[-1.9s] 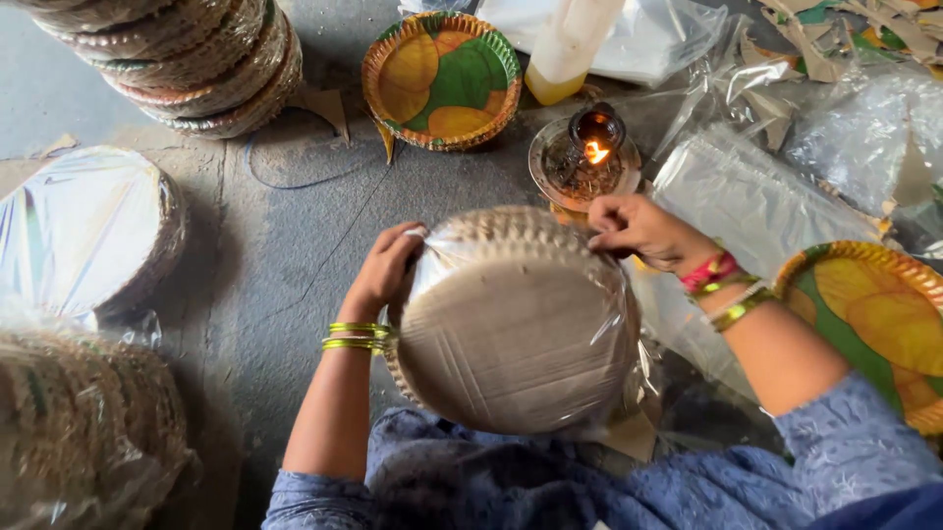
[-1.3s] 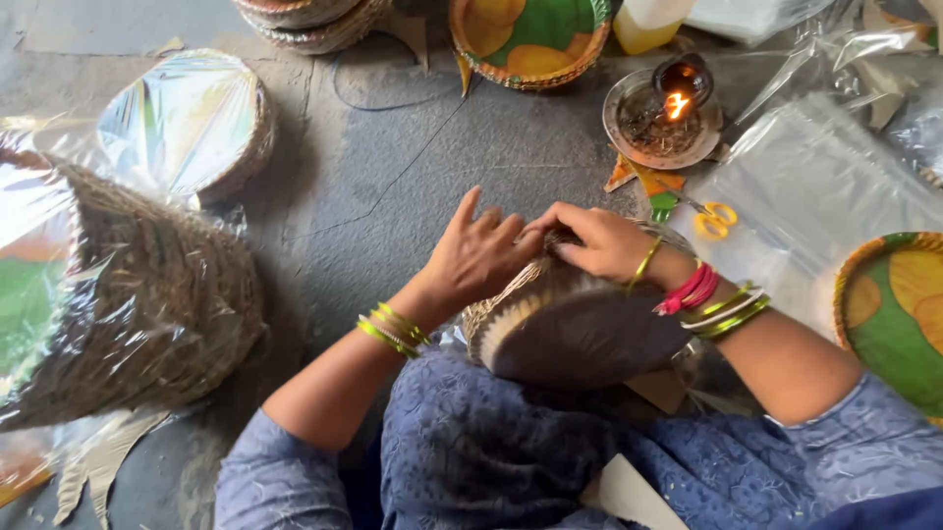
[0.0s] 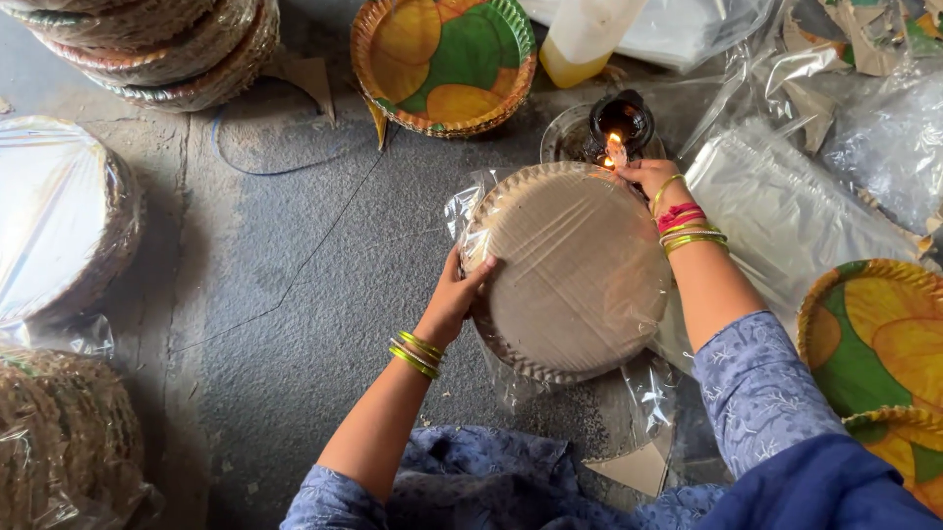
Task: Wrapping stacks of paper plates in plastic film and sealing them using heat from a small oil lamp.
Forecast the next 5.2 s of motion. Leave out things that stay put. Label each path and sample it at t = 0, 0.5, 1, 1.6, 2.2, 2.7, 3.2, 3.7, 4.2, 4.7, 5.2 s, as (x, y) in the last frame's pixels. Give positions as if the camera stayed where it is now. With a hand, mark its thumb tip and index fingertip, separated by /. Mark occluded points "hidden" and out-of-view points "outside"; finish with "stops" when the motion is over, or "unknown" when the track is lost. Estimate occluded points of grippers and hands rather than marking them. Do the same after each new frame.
plastic-wrapped stack of paper plates: (567, 272) (541, 330) (382, 273) (407, 241) (458, 320) (467, 309) (471, 283) (507, 381) (529, 304) (550, 256) (541, 263)
left hand: (493, 261)/(471, 239) (412, 248)/(431, 242) (445, 319)/(423, 281) (357, 297)/(294, 283) (311, 329)/(305, 317) (248, 254)/(261, 269) (322, 299)/(344, 306) (374, 295)/(386, 299) (423, 230)/(431, 247) (449, 180)/(455, 197) (425, 196)/(436, 218)
right hand: (621, 169)/(619, 170) (631, 258)/(638, 242) (539, 245)/(529, 230) (522, 260)/(534, 234) (601, 274)/(594, 265) (677, 204)/(672, 228) (653, 246)/(640, 251) (648, 296)/(639, 292) (622, 199)/(627, 190) (624, 159)/(648, 155) (624, 166)/(646, 156)

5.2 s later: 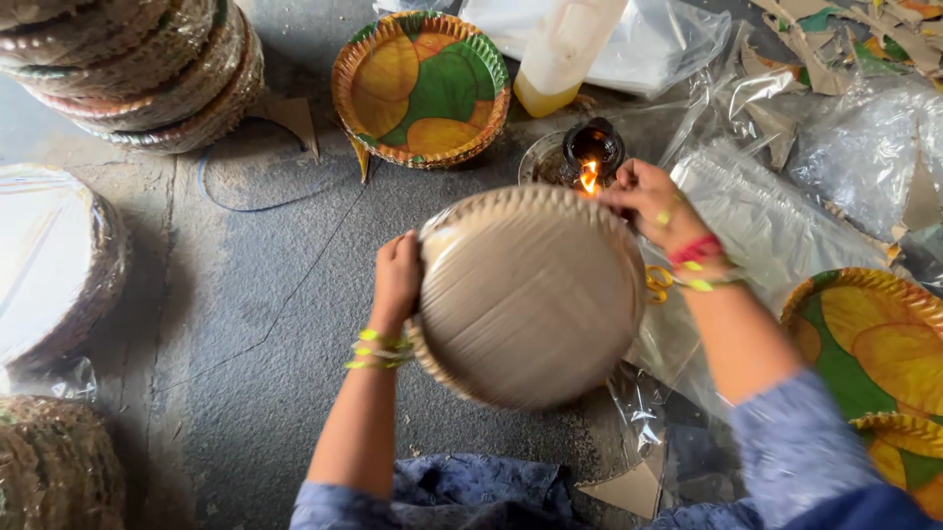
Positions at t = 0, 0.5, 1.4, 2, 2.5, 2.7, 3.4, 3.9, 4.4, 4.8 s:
plastic-wrapped stack of paper plates: (528, 294) (552, 449) (536, 365) (564, 317) (516, 396) (333, 295) outside stops
plastic-wrapped stack of paper plates: outside outside outside outside outside outside outside outside outside (365, 308)
left hand: (409, 232)/(421, 253) (465, 338)/(465, 358) (419, 366)/(448, 358) (483, 326)/(461, 307) (375, 332)/(398, 334) (303, 309)/(245, 319) (153, 311)/(115, 293) outside outside (371, 432)/(342, 397)
right hand: (602, 196)/(623, 186) (535, 330)/(542, 315) (569, 234)/(565, 233) (600, 200)/(609, 205) (584, 279)/(585, 275) (610, 237)/(597, 239) (647, 323)/(638, 331) (609, 319)/(598, 329) outside/(261, 435) (487, 338)/(496, 335)

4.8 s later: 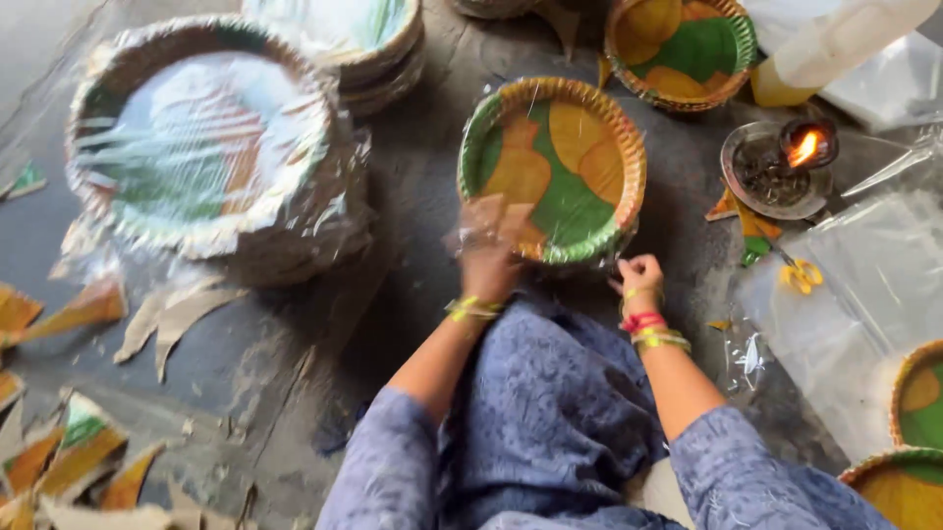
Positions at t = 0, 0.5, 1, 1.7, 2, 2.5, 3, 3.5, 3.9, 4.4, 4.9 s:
plastic-wrapped stack of paper plates: (551, 171) (546, 188) (604, 235) (560, 189) (563, 198) (560, 191) (564, 185) (624, 205) (646, 45) (715, 52) (648, 242)
left hand: (524, 256)/(528, 212) (458, 245)/(448, 233) (483, 139)/(502, 135) (450, 268)/(444, 277) (484, 211)/(472, 226) (494, 266)/(487, 243) (479, 246)/(477, 239) (487, 164)/(487, 153) (515, 119)/(511, 135) (532, 103)/(542, 125) (556, 180)/(560, 189)
right hand: (616, 256)/(625, 257) (632, 275)/(649, 254) (777, 167)/(775, 160) (663, 290)/(658, 284) (633, 248)/(640, 242) (600, 286)/(595, 290) (625, 286)/(626, 275) (782, 225)/(779, 212) (804, 163)/(788, 172) (826, 190)/(825, 185) (803, 243)/(801, 242)

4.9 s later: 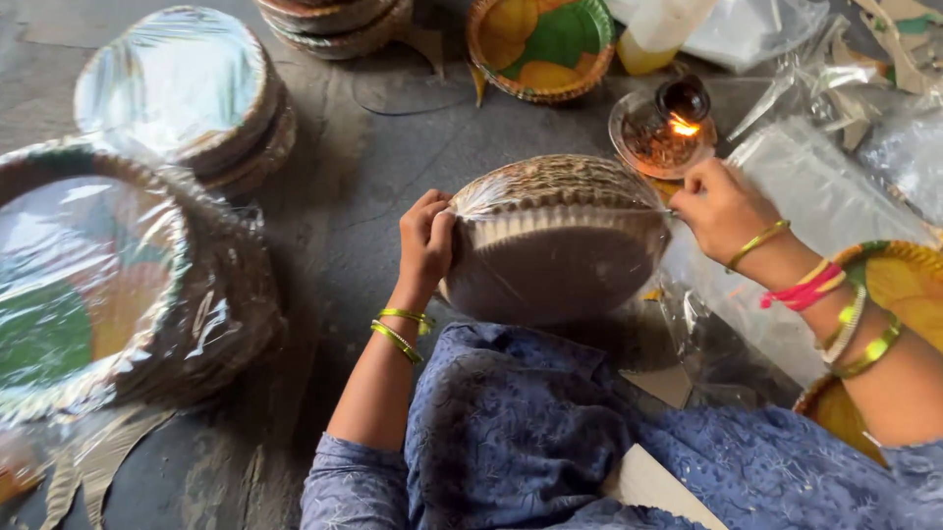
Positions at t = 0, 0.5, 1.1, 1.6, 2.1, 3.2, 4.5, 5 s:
plastic-wrapped stack of paper plates: (554, 238) (575, 245) (603, 210) (587, 221) (588, 281) (609, 274) (541, 251) (476, 183)
left hand: (446, 208)/(455, 214) (499, 177)/(497, 197) (537, 117)/(530, 138) (510, 140)/(506, 162) (536, 206)/(535, 218) (521, 269)/(532, 269) (461, 188)/(464, 191) (498, 264)/(496, 230)
right hand: (681, 206)/(679, 206) (681, 176)/(690, 166) (687, 131)/(702, 135) (685, 146)/(693, 142) (613, 182)/(612, 177) (664, 171)/(658, 167) (636, 161)/(618, 178) (600, 246)/(607, 241)

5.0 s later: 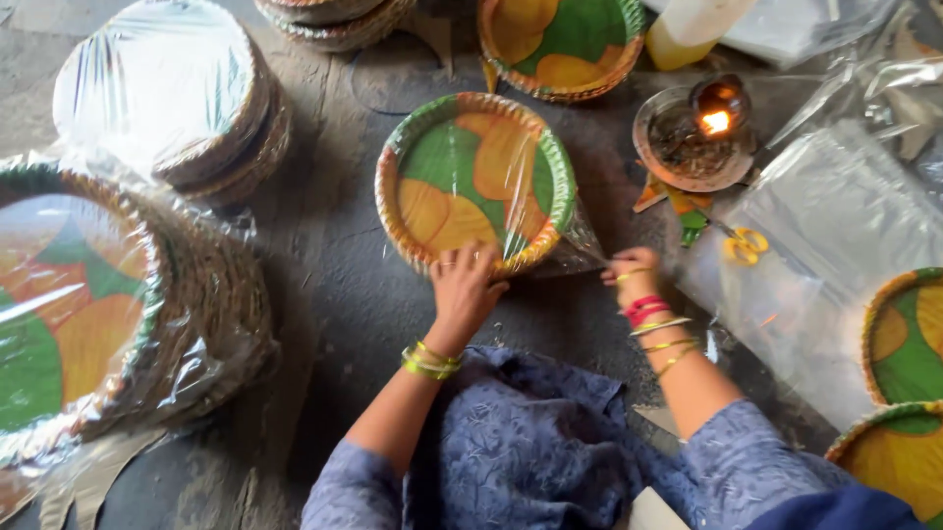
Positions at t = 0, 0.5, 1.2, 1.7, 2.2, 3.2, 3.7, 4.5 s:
plastic-wrapped stack of paper plates: (476, 185) (485, 196) (613, 296) (544, 304) (542, 185) (616, 239) (625, 224) (597, 298)
left hand: (495, 280)/(491, 245) (442, 278)/(394, 241) (357, 195)/(356, 201) (366, 177)/(358, 183) (405, 201)/(418, 210) (522, 173)/(527, 196) (531, 161)/(537, 183) (517, 204)/(519, 228)
right hand: (609, 253)/(616, 247) (552, 274)/(554, 255) (691, 166)/(676, 156) (725, 150)/(726, 159) (701, 186)/(694, 191) (698, 150)/(704, 143) (685, 130)/(695, 131) (632, 184)/(642, 174)

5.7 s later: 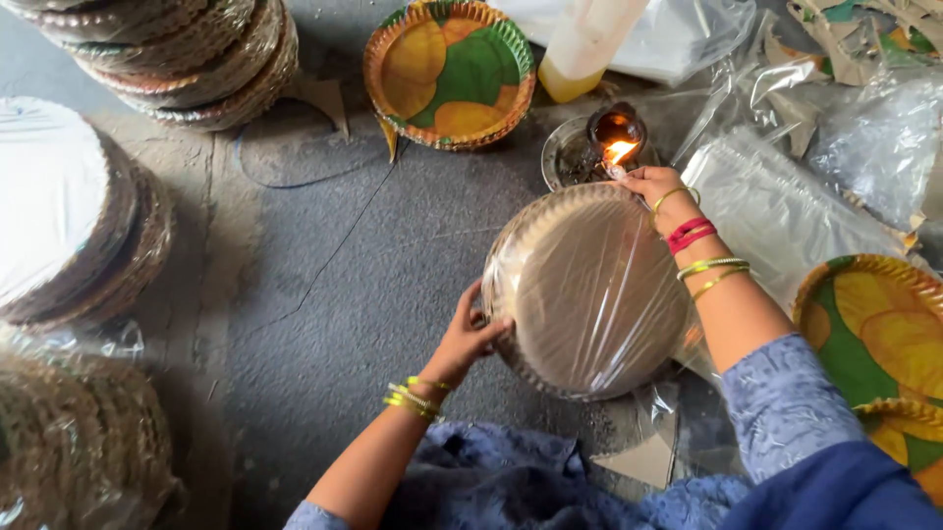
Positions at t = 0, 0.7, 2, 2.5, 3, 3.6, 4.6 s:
plastic-wrapped stack of paper plates: (586, 290) (548, 293) outside outside outside outside hidden
left hand: (507, 321)/(485, 283) (431, 252)/(445, 258) (196, 273)/(133, 245) outside outside outside unknown
right hand: (621, 177)/(619, 178) (612, 202)/(616, 202) unknown

